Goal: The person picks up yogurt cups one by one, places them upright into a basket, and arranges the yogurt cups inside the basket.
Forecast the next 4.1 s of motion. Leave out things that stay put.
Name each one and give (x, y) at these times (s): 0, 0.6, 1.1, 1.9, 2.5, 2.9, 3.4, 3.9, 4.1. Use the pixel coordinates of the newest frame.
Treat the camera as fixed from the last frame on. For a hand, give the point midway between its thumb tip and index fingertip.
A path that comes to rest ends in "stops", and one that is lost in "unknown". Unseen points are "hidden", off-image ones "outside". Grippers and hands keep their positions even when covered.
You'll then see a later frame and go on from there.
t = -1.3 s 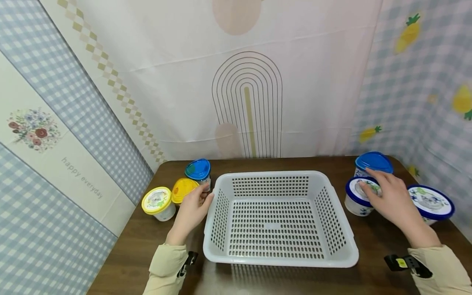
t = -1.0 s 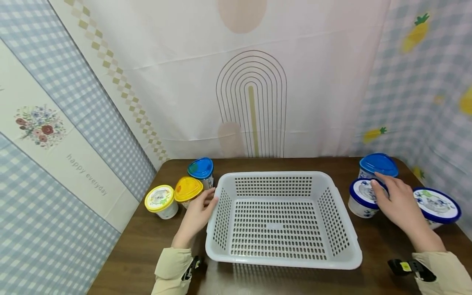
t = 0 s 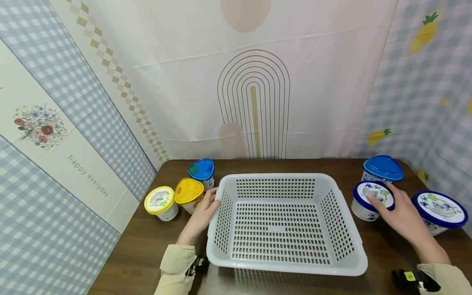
small round white yogurt cup with navy-rimmed lid: (371, 201) (370, 200) (370, 200) (373, 198) (374, 190) (375, 183) (366, 166) (343, 149) (335, 147)

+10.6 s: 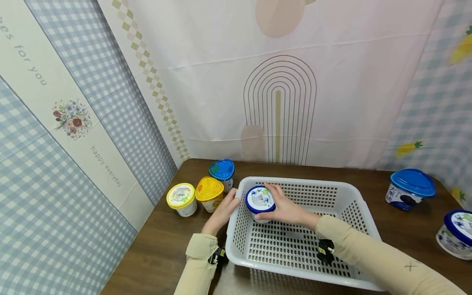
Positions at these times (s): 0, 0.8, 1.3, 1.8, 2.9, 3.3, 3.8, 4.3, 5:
right hand: (262, 198) (262, 196) (263, 190) (273, 181) (306, 166) (322, 162) (333, 160) (347, 162) (388, 167)

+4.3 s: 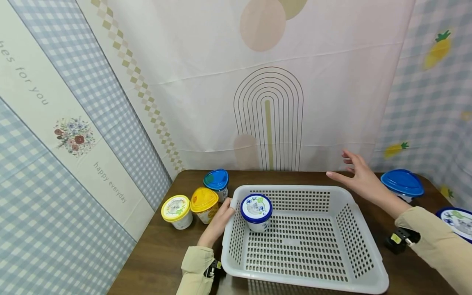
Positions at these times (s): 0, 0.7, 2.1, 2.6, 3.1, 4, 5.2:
right hand: (338, 161) (377, 163) (402, 165) (409, 170) (409, 178) (408, 179) unknown

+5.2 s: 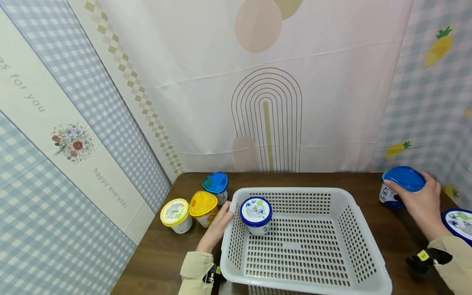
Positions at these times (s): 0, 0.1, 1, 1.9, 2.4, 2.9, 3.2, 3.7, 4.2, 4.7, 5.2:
large yogurt cup with triangular blue lid: (400, 186) (400, 185) (391, 176) (382, 167) (370, 163) (356, 162) (351, 159) (334, 161) (321, 166) (316, 171) (301, 179)

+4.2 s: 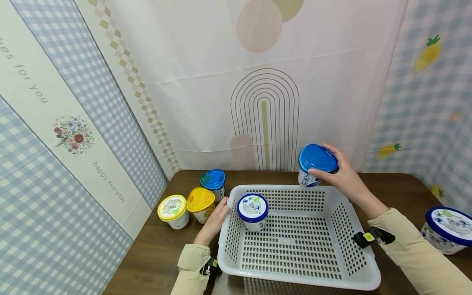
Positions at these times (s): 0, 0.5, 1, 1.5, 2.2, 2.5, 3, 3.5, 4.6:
large yogurt cup with triangular blue lid: (316, 165) (312, 170) (297, 177) (293, 186) (285, 198) (284, 200) (285, 204) stops
right hand: (320, 157) (314, 161) (298, 169) (292, 178) (284, 190) (283, 191) (284, 195) stops

